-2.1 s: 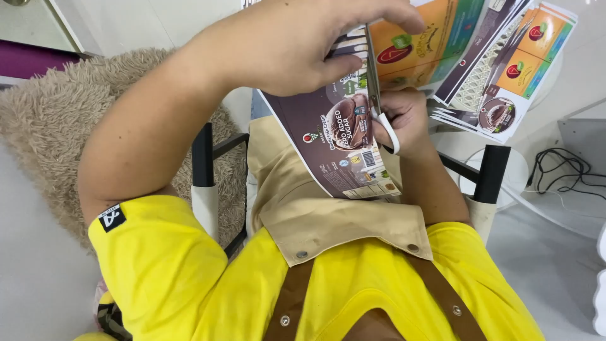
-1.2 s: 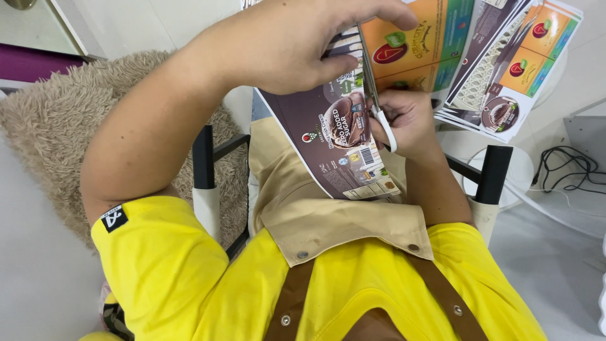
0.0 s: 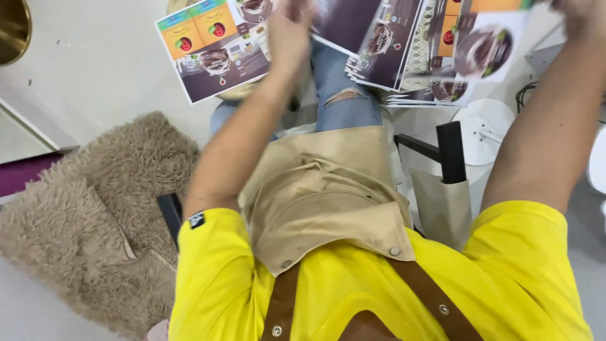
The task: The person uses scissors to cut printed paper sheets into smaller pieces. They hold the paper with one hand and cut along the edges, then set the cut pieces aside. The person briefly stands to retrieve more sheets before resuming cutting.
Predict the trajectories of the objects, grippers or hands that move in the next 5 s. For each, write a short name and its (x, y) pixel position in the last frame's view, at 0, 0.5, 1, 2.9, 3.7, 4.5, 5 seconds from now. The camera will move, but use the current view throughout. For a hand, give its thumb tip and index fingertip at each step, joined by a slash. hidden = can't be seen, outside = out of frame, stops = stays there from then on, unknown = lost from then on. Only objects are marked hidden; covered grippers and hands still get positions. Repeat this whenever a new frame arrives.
white-handled scissors: (455, 25) (501, 24) (509, 9) (334, 57) (290, 146) (297, 138) (300, 133)
brown ice cream label sheet: (346, 21) (356, 66) stops
sheet piece with orange and round labels: (403, 57) (448, 51) stops
brown ice cream label sheet: (220, 64) (220, 64) (221, 62) (142, 88) (79, 126) stops
left hand: (310, 5)/outside (354, 63)/(356, 44) (266, 76)/(267, 61) (248, 98)/(182, 74) (224, 112)/(116, 105) (228, 119)/(121, 118) (226, 122)/(119, 119)

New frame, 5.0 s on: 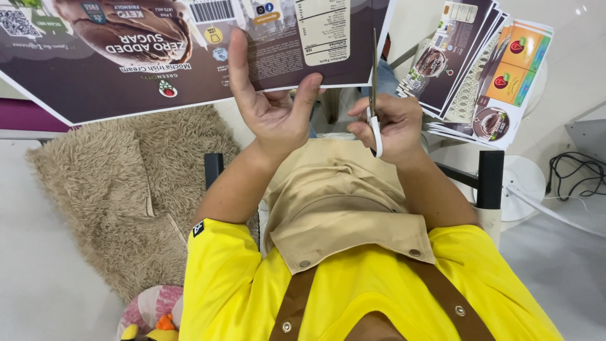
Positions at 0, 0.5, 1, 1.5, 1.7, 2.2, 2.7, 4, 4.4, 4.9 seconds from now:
white-handled scissors: (373, 109) (372, 108) (383, 101) (380, 103) (379, 103) (384, 104) (387, 105) (363, 91) (373, 99) (381, 105)
brown ice cream label sheet: (194, 49) (194, 46) (208, 42) (211, 41) (210, 41) (213, 42) (217, 44) (291, 28) (293, 40) (281, 47)
sheet piece with orange and round labels: hidden hidden hidden hidden hidden hidden hidden (401, 16) (426, 33) (441, 38)
left hand: (315, 78)/(235, 45) (315, 78)/(235, 43) (327, 91)/(261, 46) (327, 91)/(262, 46) (327, 92)/(261, 46) (327, 96)/(265, 49) (330, 99)/(270, 51) (271, 25)/outside (281, 45)/(258, 30) (282, 62)/(258, 54)
right hand: (348, 126)/(351, 112) (347, 125)/(351, 113) (360, 113)/(358, 104) (357, 109)/(356, 102) (356, 109)/(355, 102) (358, 106)/(358, 100) (357, 105)/(361, 101) (351, 110)/(342, 102) (357, 120)/(346, 106) (365, 130)/(350, 110)

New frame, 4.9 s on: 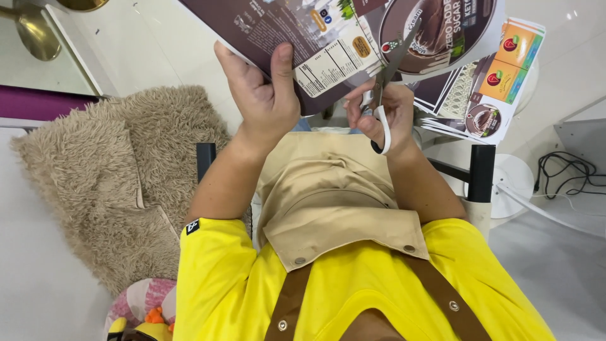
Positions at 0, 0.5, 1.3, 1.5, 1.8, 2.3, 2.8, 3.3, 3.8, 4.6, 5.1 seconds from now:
white-handled scissors: (379, 97) (379, 98) (374, 104) (372, 104) (370, 104) (368, 103) (365, 102) (363, 99) (364, 103) (382, 121) (382, 127)
brown ice cream label sheet: (279, 33) (281, 34) (291, 35) (291, 35) (291, 35) (291, 38) (291, 38) (289, 35) (287, 35) (314, 51) (315, 53)
sheet piece with orange and round labels: (440, 28) (440, 30) (430, 42) (425, 42) (421, 42) (415, 43) (411, 40) (408, 38) (408, 39) (416, 30) (419, 27)
left hand: (281, 49)/(256, 40) (281, 49)/(257, 37) (274, 31)/(245, 8) (273, 28)/outside (275, 28)/outside (278, 27)/outside (276, 28)/outside (275, 29)/outside (277, 44)/(249, 27) (309, 70)/(289, 44) (314, 75)/(293, 44)
right hand: (363, 122)/(347, 102) (360, 120)/(348, 104) (359, 131)/(355, 112) (356, 132)/(354, 115) (352, 130)/(353, 117) (349, 125)/(350, 117) (346, 122)/(349, 116) (343, 120)/(345, 116) (352, 127)/(338, 111) (359, 125)/(355, 105) (347, 118)/(349, 94)

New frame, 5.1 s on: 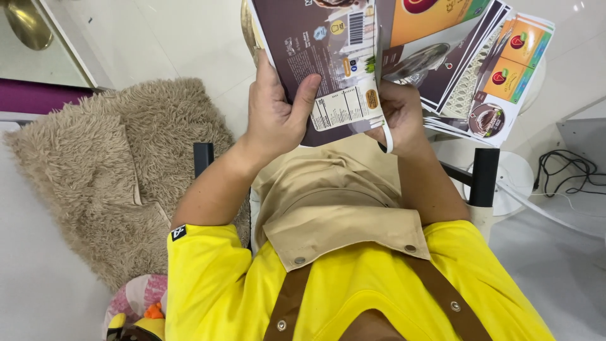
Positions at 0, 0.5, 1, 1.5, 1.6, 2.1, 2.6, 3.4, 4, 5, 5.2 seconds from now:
white-handled scissors: (385, 128) (383, 132) (380, 134) (379, 135) (377, 135) (376, 132) (370, 79) (373, 62) (369, 67) hidden hidden
sheet piece with orange and round labels: (428, 27) (427, 26) (425, 26) (422, 26) (422, 26) (417, 25) (425, 37) (429, 38) (422, 37) (416, 35) (417, 33)
left hand: (315, 76)/(294, 42) (315, 75)/(292, 38) (313, 77)/(288, 32) (313, 78)/(290, 37) (312, 78)/(291, 37) (316, 80)/(289, 45) (326, 68)/(298, 18) (332, 75)/(306, 21) (331, 77)/(302, 21) (327, 77)/(297, 19) (326, 77)/(295, 15)
right hand: (349, 119)/(351, 94) (352, 120)/(353, 103) (352, 126)/(349, 100) (343, 123)/(347, 99) (342, 122)/(347, 100) (341, 118)/(348, 104) (340, 115)/(343, 101) (339, 107)/(343, 90) stops

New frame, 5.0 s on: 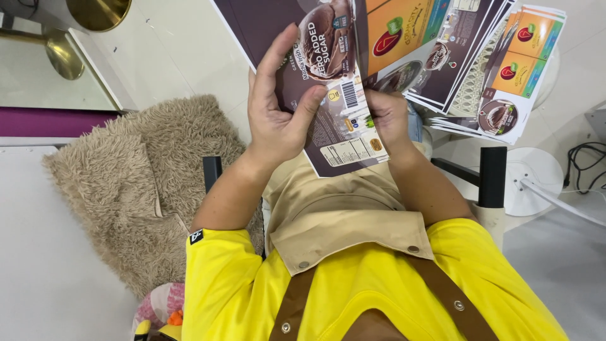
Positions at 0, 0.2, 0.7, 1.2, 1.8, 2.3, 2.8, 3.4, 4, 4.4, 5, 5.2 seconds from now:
white-handled scissors: hidden hidden (375, 62) (375, 57) hidden hidden hidden hidden hidden (356, 94) (356, 111) (354, 111)
brown ice cream label sheet: (312, 59) (310, 57) (329, 94) (327, 93) (328, 91) (327, 89) (329, 88) (331, 90) (327, 91) (324, 120) (311, 141) (311, 141)
sheet piece with orange and round labels: (401, 40) (401, 39) (418, 32) (416, 32) (412, 32) (406, 30) (401, 29) (402, 32) (398, 31) (388, 41) (387, 56) (387, 56)
left hand: (319, 87)/(286, 35) (317, 87)/(281, 33) (323, 80)/(303, 29) (324, 81)/(302, 28) (324, 82)/(299, 30) (323, 83)/(297, 31) (324, 85)/(297, 35) (327, 87)/(301, 37) (322, 84)/(259, 25) (325, 53)/outside (320, 74)/(375, 44) (315, 75)/(373, 42)
right hand: (335, 112)/(340, 98) (337, 113)/(341, 102) (342, 102)/(342, 97) (338, 103)/(341, 95) (342, 91)/(342, 84) (337, 97)/(341, 99) (339, 102)/(344, 106) (340, 96)/(347, 105) (335, 109)/(345, 104) (327, 133)/(334, 108) (353, 141)/(348, 132) (351, 140)/(346, 130)

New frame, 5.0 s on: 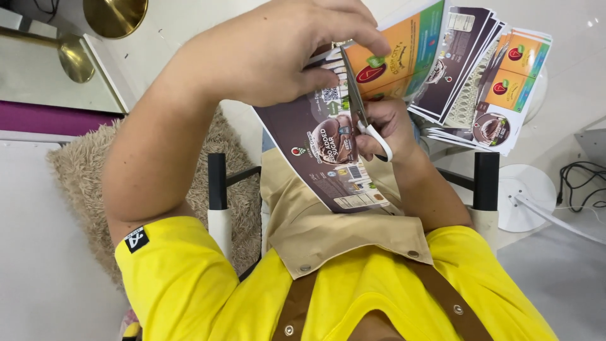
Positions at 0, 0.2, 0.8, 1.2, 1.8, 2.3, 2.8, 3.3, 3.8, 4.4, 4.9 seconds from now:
white-handled scissors: (361, 116) (359, 116) (359, 116) (359, 115) (475, 66) (582, 114) outside outside (524, 82) (431, 76) (493, 76)
brown ice cream label sheet: (320, 137) (318, 138) (322, 131) (324, 127) (334, 91) (420, 73) (441, 68) (445, 68) (446, 84) stops
sheet piece with orange and round labels: (393, 62) (392, 62) (393, 59) (393, 60) (389, 57) (525, 80) (603, 94) (548, 81) (452, 58) (298, 42) (334, 34)
left hand: (331, 77)/(382, 50) (326, 77)/(380, 49) (328, 76)/(380, 50) (325, 77)/(380, 49) (323, 68)/(376, 32) unknown
right hand: (357, 143)/(352, 136) (356, 142)/(350, 134) (349, 138)/(345, 130) (341, 132)/(350, 134) (438, 62)/(463, 43) unknown

